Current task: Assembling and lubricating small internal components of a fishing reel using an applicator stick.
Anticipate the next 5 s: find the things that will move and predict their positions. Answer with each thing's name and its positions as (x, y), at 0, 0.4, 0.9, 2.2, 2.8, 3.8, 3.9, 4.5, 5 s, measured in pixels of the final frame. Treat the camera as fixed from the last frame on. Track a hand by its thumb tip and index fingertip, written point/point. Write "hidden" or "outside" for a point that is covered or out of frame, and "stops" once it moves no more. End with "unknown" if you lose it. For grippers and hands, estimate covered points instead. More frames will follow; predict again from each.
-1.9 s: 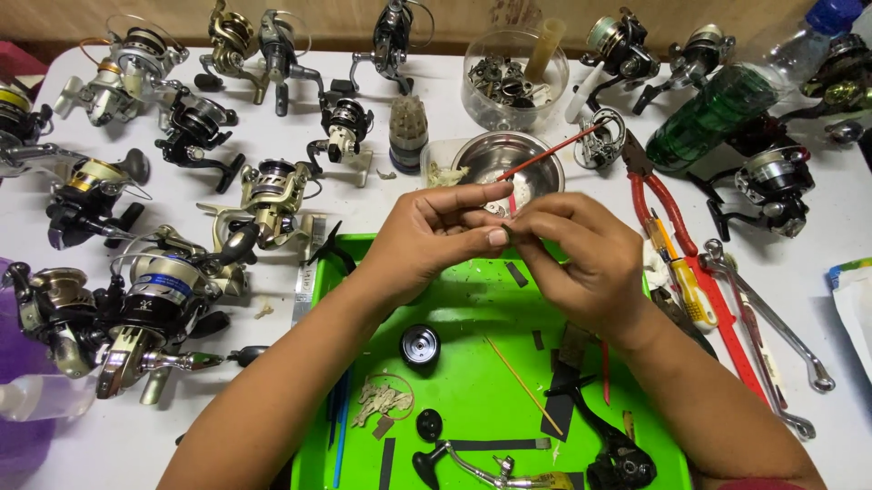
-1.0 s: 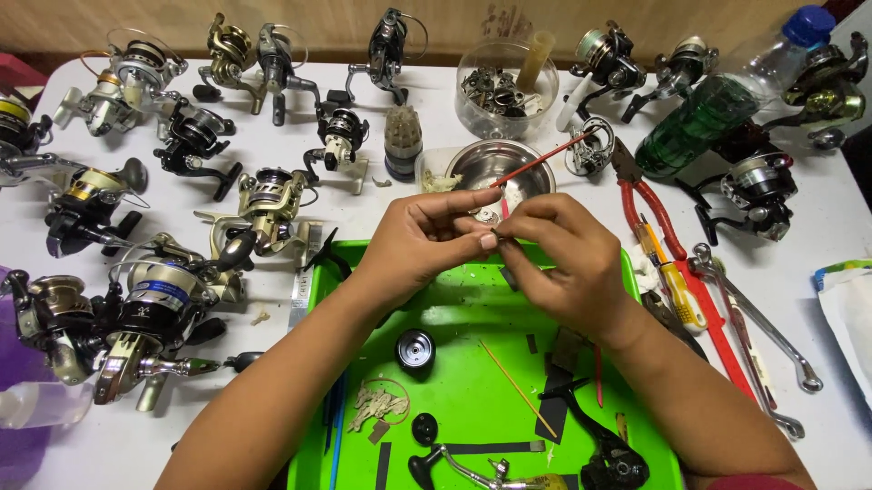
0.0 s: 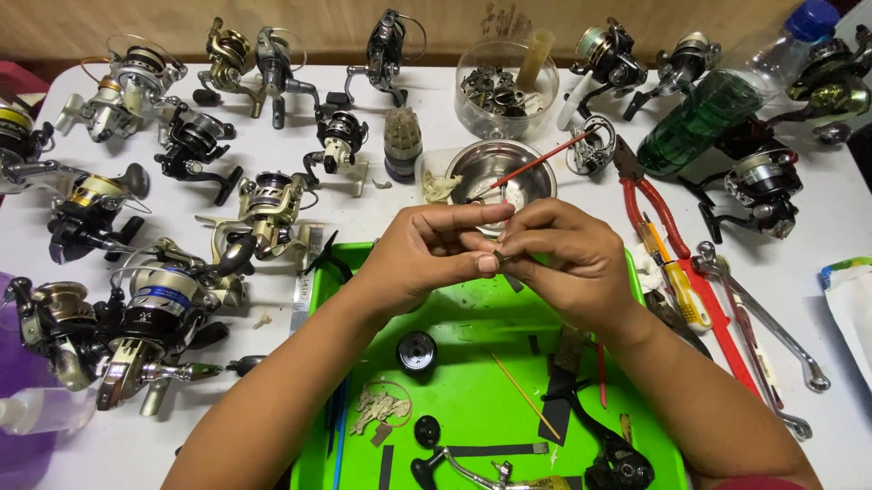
small round metal reel part: (496, 256) (492, 249) (496, 243) hidden hidden (499, 293) (500, 295) hidden hidden
left hand: (497, 269)/(506, 210) (491, 258)/(499, 207) (493, 250)/(500, 215) (434, 182)/(447, 156) (468, 205)/(481, 177) (492, 230)/(498, 219) (492, 232)/(498, 221) (489, 232)/(495, 220) (502, 263)/(515, 237)
right hand: (495, 258)/(501, 253) (496, 250)/(500, 243) (504, 243)/(501, 228) (494, 282)/(494, 278) (483, 279)/(478, 273) (509, 298)/(501, 291) (510, 299)/(501, 289) (518, 305)/(520, 298) (532, 249)/(532, 240)

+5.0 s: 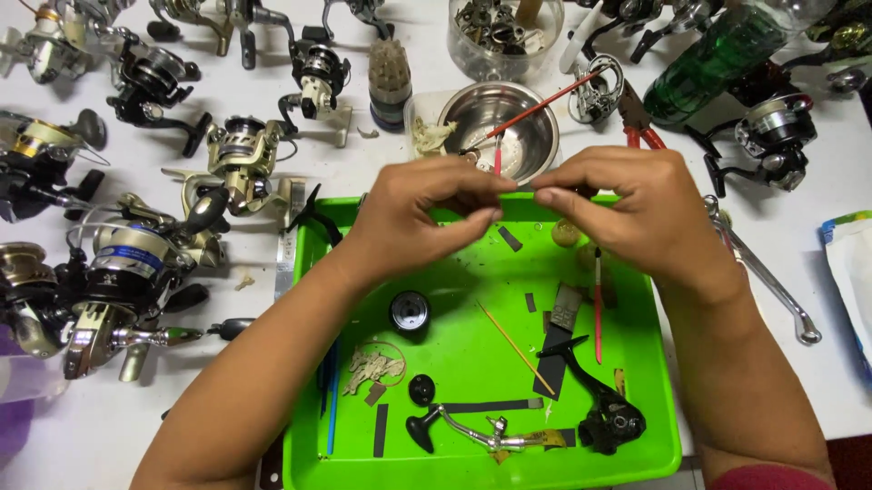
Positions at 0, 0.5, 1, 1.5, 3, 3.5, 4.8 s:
small round metal reel part: hidden (519, 176) (504, 176) hidden (478, 118) (481, 117) (506, 133)
pink-handled brush: (497, 157) (497, 157) (497, 157) (497, 157) (581, 82) (587, 75) (554, 158)
left hand: (501, 214)/(516, 185) (507, 300)/(526, 290) (507, 191)/(511, 161) (516, 62)/(530, 35) (475, 123)/(485, 102) (476, 126)/(485, 104) (498, 137)/(519, 131)
right hand: (534, 199)/(534, 189) (527, 178)/(525, 172) (514, 178)/(513, 171) (532, 187)/(495, 168) (582, 90)/(588, 78) (586, 80)/(594, 72) (516, 289)/(507, 278)

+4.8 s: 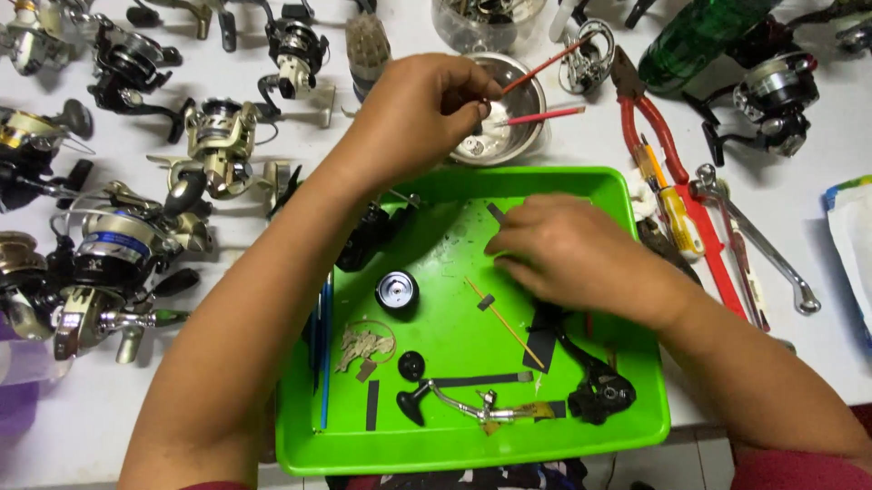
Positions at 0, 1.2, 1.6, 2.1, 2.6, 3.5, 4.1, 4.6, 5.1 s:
small round metal reel part: (484, 103) (466, 65) (461, 90) (463, 97) (482, 83) (507, 109) (491, 112) (488, 119) (494, 128)
small dark sandpaper piece: (485, 302) hidden (479, 95) (469, 113) (488, 90) (516, 113) (504, 119) (496, 123) (496, 122)
left hand: (476, 107)/(497, 101) (467, 68)/(471, 47) (455, 94)/(462, 70) (462, 102)/(467, 79) (477, 87)/(478, 66) (505, 105)/(505, 108) (489, 118)/(490, 106) (492, 133)/(493, 105) (492, 133)/(496, 96)
right hand: (501, 264)/(492, 254) (497, 83)/(504, 76) (482, 91)/(488, 49) (470, 116)/(475, 59) (487, 90)/(483, 65) (522, 108)/(522, 101) (499, 121)/(500, 106) (497, 125)/(498, 121) (502, 132)/(502, 133)

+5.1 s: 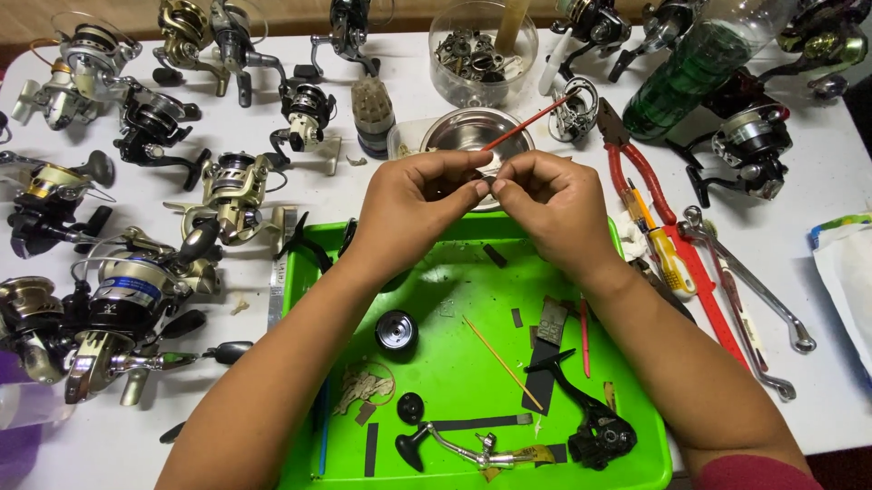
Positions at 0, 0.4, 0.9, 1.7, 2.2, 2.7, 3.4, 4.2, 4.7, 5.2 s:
right hand: (496, 183)/(495, 184) (492, 175)/(486, 184) (498, 174)/(497, 168) (499, 176)/(499, 167) (496, 182)/(488, 185) (495, 176)/(485, 196) (494, 174)/(490, 178) (496, 173)/(492, 188) (500, 169)/(490, 165) (491, 172)/(484, 192)

